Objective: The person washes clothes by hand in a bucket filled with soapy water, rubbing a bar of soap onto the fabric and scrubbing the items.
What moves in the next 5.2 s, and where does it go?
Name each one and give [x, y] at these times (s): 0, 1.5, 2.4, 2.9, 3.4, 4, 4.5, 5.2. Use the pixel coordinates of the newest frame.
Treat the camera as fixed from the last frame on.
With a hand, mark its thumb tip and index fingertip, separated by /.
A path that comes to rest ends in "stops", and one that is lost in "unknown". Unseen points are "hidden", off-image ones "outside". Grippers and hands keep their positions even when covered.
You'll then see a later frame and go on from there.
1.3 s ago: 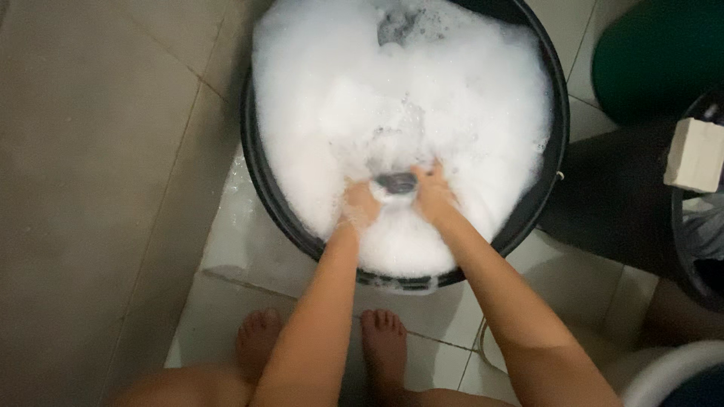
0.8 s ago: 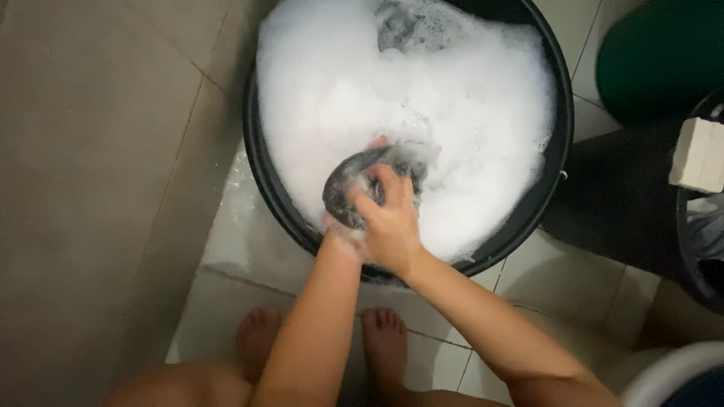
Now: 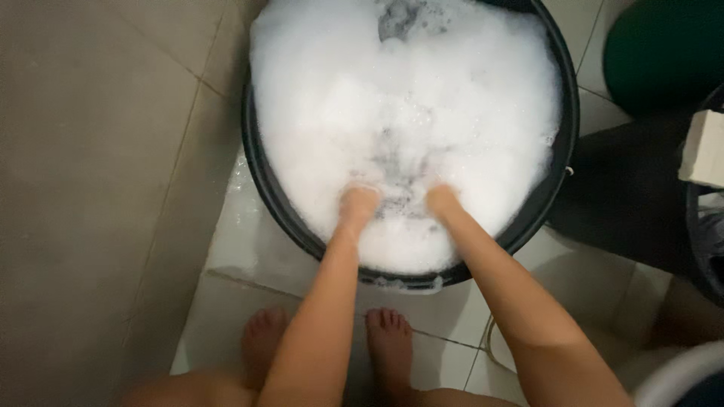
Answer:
dark grey garment: hidden [371, 183] [386, 182] [409, 173] [391, 175] [426, 157] [402, 184] [437, 196]
left hand: [368, 175]/[368, 182] [371, 156]/[394, 151] [351, 189]/[352, 173] [383, 191]/[362, 196] [342, 185]/[346, 164] [305, 155]/[313, 119] [376, 215]/[372, 183] [480, 123]/[505, 3]
right hand: [404, 204]/[399, 169] [359, 220]/[372, 197] [425, 212]/[428, 180] [512, 150]/[512, 143] [436, 231]/[439, 204] [567, 160]/[543, 157] [440, 208]/[424, 183] [585, 98]/[540, 72]

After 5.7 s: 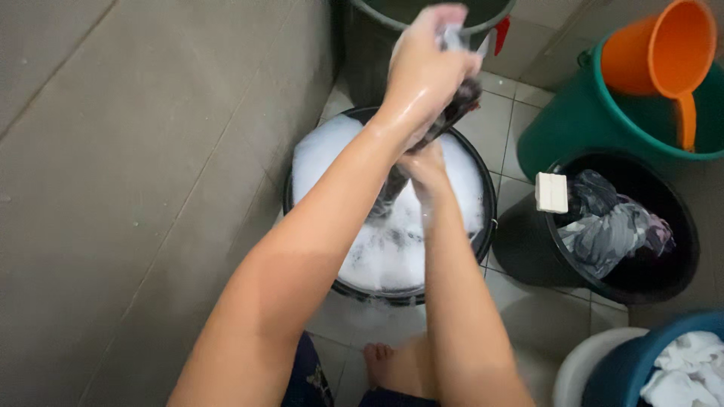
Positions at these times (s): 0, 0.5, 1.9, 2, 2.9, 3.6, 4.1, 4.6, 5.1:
dark grey garment: [447, 113] [381, 112] [392, 150] [384, 155] [404, 175] [373, 174] [580, 148] [652, 146] hidden
left hand: [473, 60]/[462, 16] [323, 58]/[303, 21] [344, 135]/[379, 153] [338, 125]/[383, 145] [409, 165]/[409, 158] [401, 214]/[405, 206] [568, 176]/[562, 137] [377, 198]/[374, 177] [348, 220]/[337, 200]
right hand: [379, 161]/[396, 119] [432, 152]/[429, 145] [420, 117]/[414, 114] [406, 123]/[403, 116] [376, 138]/[369, 143] [376, 165]/[377, 154] [603, 127]/[612, 116] unknown

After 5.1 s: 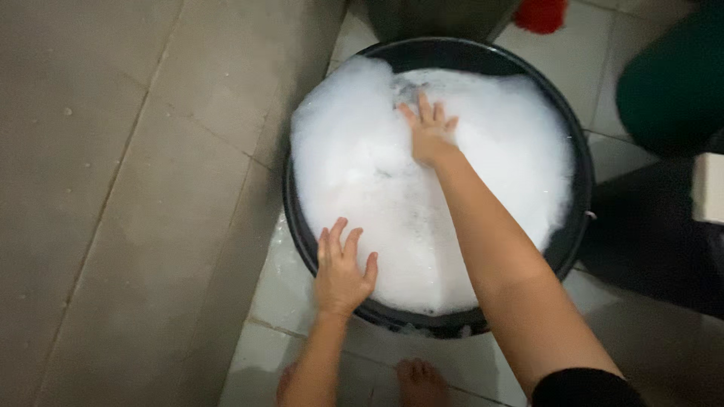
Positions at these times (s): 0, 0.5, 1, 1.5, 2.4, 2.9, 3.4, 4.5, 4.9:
grey and maroon patterned garment: hidden hidden hidden [471, 151] [424, 213] [387, 206] [390, 211] [401, 206] [402, 210]
left hand: [373, 255]/[357, 227] [362, 251]/[356, 240] [360, 251]/[358, 247] [354, 250]/[352, 247] [369, 210]/[369, 200] [356, 205]/[348, 183] [371, 215]/[351, 192] [399, 226]/[397, 215] [394, 222]/[391, 213]
right hand: [421, 146]/[410, 110] [450, 106]/[451, 109] [439, 191]/[441, 162] [503, 140]/[496, 123] [500, 183]/[498, 163] [433, 242]/[415, 212] [412, 217]/[409, 200] [404, 207]/[404, 209] [415, 206]/[415, 204]

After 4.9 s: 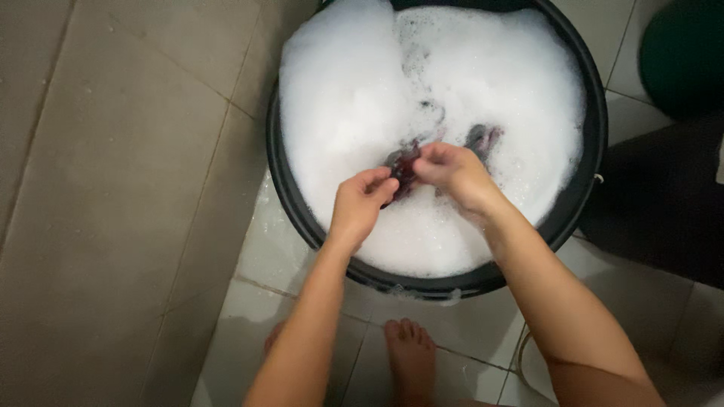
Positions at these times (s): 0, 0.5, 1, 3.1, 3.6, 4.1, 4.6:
grey and maroon patterned garment: [403, 170] [405, 170] [390, 181] [355, 182] [389, 181] [431, 161] [451, 154]
white bar of soap: [721, 158] [721, 158] [721, 158] hidden [474, 146] [583, 112] [604, 115]
left hand: [394, 182]/[391, 173] [384, 174]/[387, 170] [382, 171]/[387, 167] [307, 166]/[349, 156] [352, 174]/[373, 177] [329, 172]/[358, 184] [356, 205]/[369, 178]
right hand: [418, 165]/[417, 162] [435, 145]/[435, 139] [414, 170]/[413, 153] unknown

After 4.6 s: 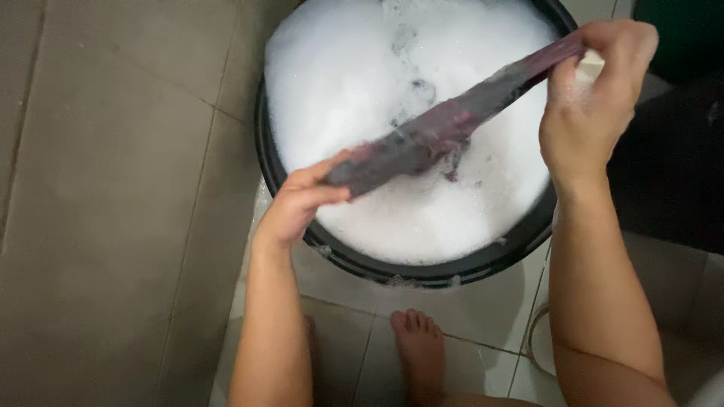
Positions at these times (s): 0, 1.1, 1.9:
grey and maroon patterned garment: [436, 130] [358, 210] [389, 197]
white bar of soap: [588, 68] [410, 166] hidden
left hand: [345, 193]/[356, 164] [342, 230]/[368, 179] [356, 177]/[388, 169]
right hand: [574, 72]/[572, 60] [400, 172]/[401, 161] [371, 166]/[364, 142]

